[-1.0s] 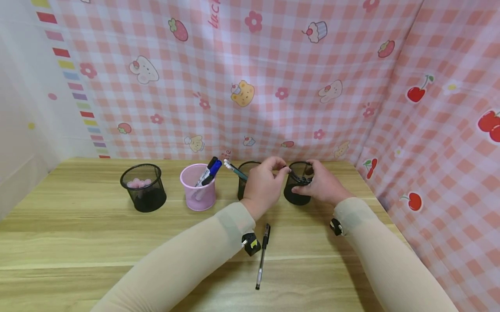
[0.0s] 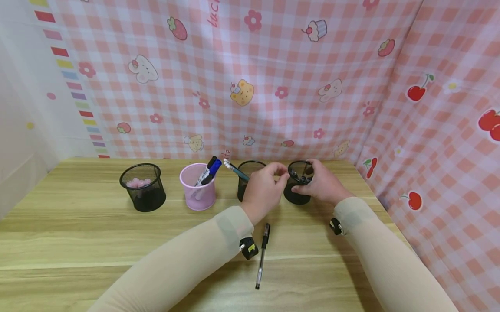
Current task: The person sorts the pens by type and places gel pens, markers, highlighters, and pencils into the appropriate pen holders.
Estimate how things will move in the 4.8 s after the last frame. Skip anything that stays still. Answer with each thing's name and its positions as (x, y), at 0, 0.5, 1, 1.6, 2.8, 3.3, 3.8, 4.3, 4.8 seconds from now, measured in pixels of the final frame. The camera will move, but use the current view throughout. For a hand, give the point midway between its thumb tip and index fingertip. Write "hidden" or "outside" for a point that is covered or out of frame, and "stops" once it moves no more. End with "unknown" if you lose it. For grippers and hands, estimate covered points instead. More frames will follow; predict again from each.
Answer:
black gel pen: (263, 256) (263, 256) (263, 256) (263, 256) (259, 254) (254, 251) (255, 247) (262, 229) (273, 200)
left hand: (286, 172) (286, 179) (279, 204) (266, 219) (264, 231) (267, 230) (270, 223) (272, 200) (273, 175)

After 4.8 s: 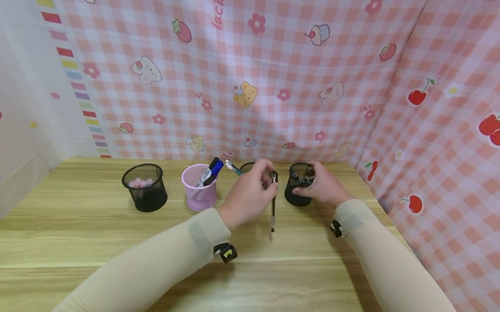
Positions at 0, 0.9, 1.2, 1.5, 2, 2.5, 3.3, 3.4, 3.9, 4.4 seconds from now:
black gel pen: (274, 201) (285, 169) (288, 169) (292, 174) (295, 176) stops
left hand: (274, 177) (269, 154) (271, 154) (276, 158) (281, 165) (281, 168) (283, 172) (283, 173) (285, 186) unknown

